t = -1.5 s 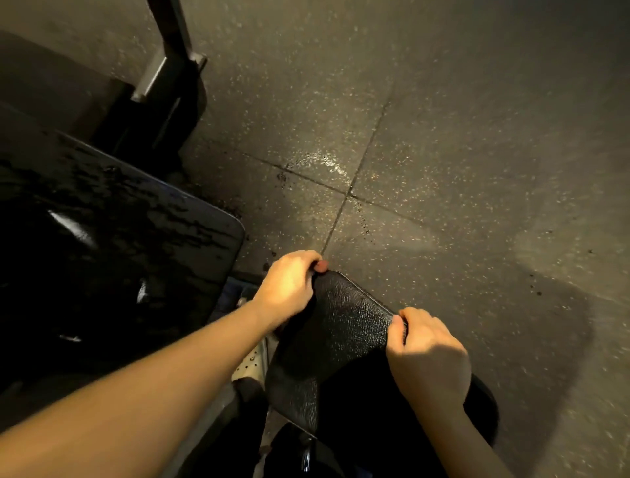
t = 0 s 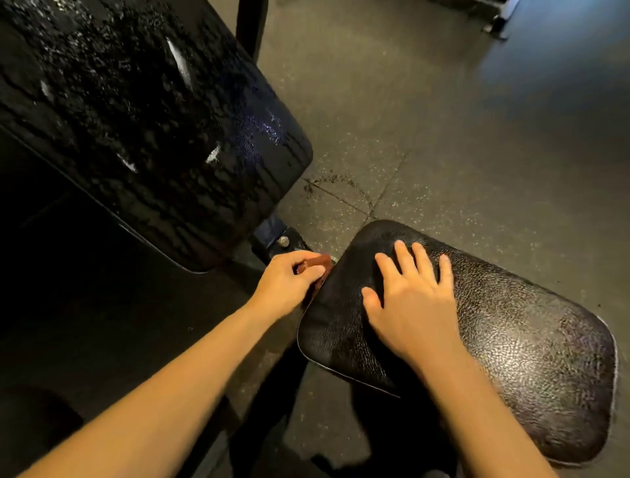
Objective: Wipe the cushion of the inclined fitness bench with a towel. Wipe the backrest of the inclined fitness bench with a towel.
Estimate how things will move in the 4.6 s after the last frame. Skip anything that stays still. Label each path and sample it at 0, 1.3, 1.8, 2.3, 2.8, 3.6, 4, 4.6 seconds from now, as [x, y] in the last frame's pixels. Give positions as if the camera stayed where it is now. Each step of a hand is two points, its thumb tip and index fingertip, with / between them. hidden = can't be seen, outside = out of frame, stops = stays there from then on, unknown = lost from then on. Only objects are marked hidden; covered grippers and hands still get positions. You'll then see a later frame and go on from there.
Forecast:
small reddish-brown towel: [319, 268] [297, 390] [146, 328] [28, 257] [257, 160] [210, 183] [212, 168] [196, 226]
left hand: [319, 268]/[323, 259] [298, 358]/[300, 354] [124, 302]/[128, 293] outside [97, 198]/[65, 161] [111, 224]/[54, 134] [112, 222]/[55, 132] [110, 222]/[59, 137]
right hand: [366, 284]/[380, 247] [333, 314]/[334, 293] [135, 300]/[117, 309] [39, 187]/outside [247, 128]/[260, 136] [201, 143]/[214, 146] [202, 124]/[215, 129] [177, 187]/[193, 185]

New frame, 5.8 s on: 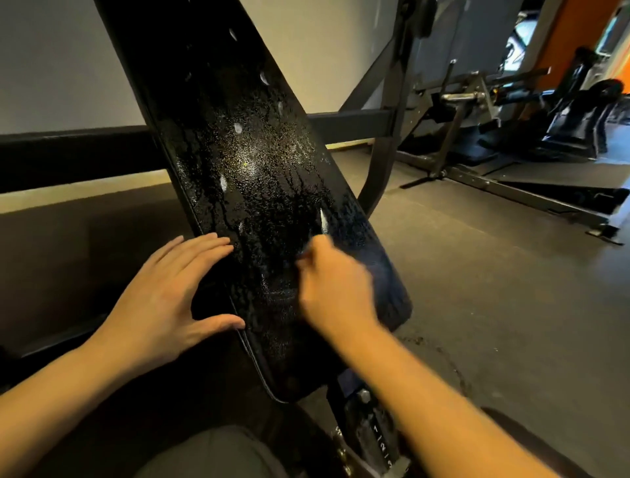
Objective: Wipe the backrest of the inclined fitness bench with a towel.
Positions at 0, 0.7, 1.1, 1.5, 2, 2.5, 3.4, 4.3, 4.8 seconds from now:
small reddish-brown towel: hidden [333, 288] [291, 311] [253, 320] [254, 299] [248, 288] hidden hidden hidden
left hand: [245, 322]/[235, 246] [247, 319]/[234, 245] [249, 317]/[218, 233] [252, 315]/[216, 242] [248, 315]/[215, 244] [246, 314]/[218, 238] [248, 317]/[218, 232] stops
right hand: [304, 264]/[309, 258] [327, 260]/[332, 259] [279, 278]/[283, 274] [237, 282]/[246, 278] [245, 263]/[254, 260] [242, 256]/[250, 253] [239, 281]/[249, 277] [335, 258]/[342, 262] [351, 264]/[359, 265]

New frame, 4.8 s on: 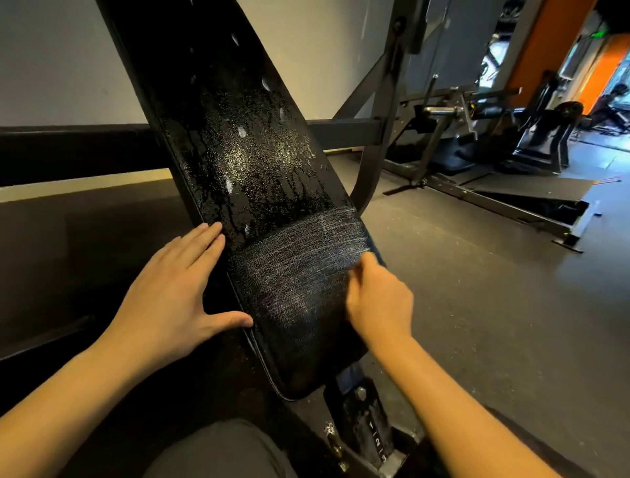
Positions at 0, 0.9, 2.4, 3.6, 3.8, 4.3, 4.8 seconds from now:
small reddish-brown towel: hidden [379, 283] [353, 270] hidden hidden hidden hidden
right hand: [352, 266]/[358, 268] [383, 258]/[388, 262] [354, 248]/[357, 250] [341, 226]/[345, 230] [248, 259]/[255, 257] [249, 245]/[257, 245] [242, 245]/[250, 247]

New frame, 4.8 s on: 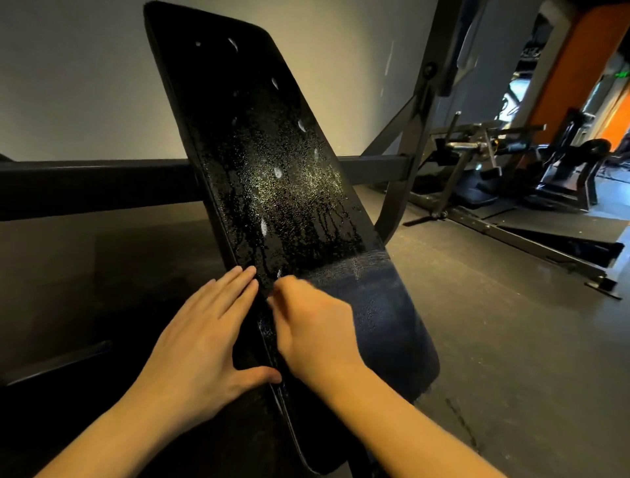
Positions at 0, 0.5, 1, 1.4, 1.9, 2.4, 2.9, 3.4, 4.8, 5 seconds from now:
left hand: [285, 374]/[257, 281] [255, 317]/[254, 259] [222, 200]/[225, 179] [225, 177]/[217, 147] [222, 177]/[220, 147] stops
right hand: [275, 294]/[282, 294] [257, 280]/[264, 279] [233, 248]/[242, 249] [272, 212]/[281, 217] [273, 202]/[282, 205] [277, 201]/[287, 205] [238, 230]/[249, 234] [273, 223]/[286, 226] [339, 194]/[351, 200] [288, 194]/[299, 200]

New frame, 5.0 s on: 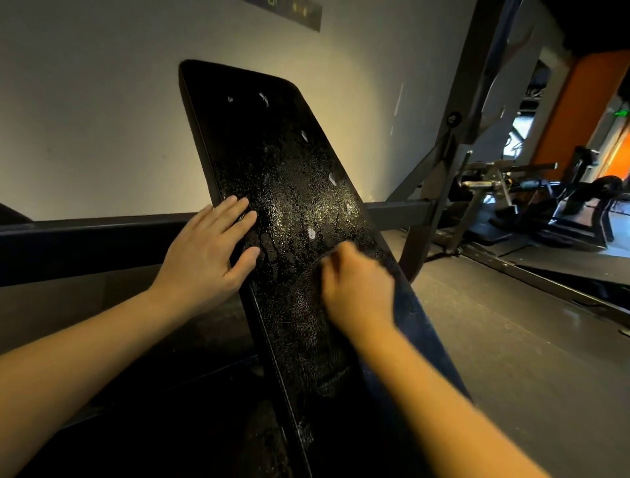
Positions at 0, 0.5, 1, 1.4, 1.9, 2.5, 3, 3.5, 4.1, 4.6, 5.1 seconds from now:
left hand: [257, 244]/[254, 210] [290, 224]/[277, 202] [293, 226]/[279, 203] [292, 229]/[279, 204] [289, 228]/[279, 204] [288, 226]/[279, 205] [283, 222]/[281, 207] [246, 196]/[248, 179] [257, 174]/[253, 157] [261, 161]/[258, 151] [256, 161]/[258, 157]
right hand: [323, 258]/[335, 264] [370, 249]/[378, 255] [402, 275]/[412, 280] [340, 425]/[342, 414] [354, 378]/[357, 372] [382, 303]/[391, 309] [351, 302]/[361, 304] [270, 259]/[281, 260] [333, 199]/[343, 204] [342, 191]/[351, 197] [351, 196]/[361, 201]

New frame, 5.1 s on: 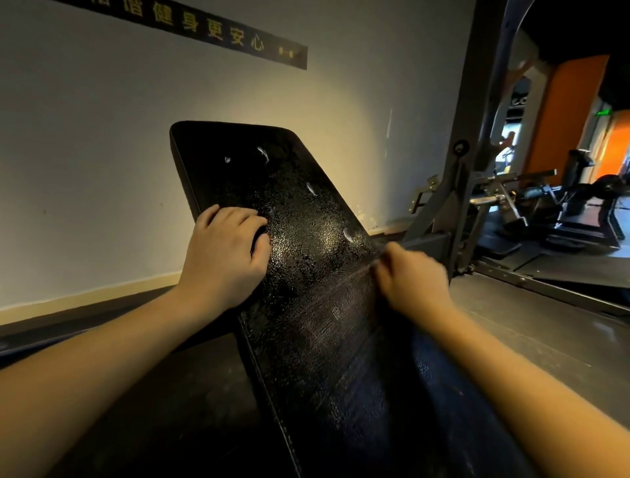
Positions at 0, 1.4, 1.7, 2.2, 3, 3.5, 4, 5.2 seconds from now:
right hand: [374, 257]/[385, 260] [362, 266]/[376, 272] [323, 310]/[342, 317] [342, 284]/[356, 291] [269, 344]/[286, 345] [268, 307]/[286, 311] [269, 318]/[285, 321] [327, 255]/[338, 260]

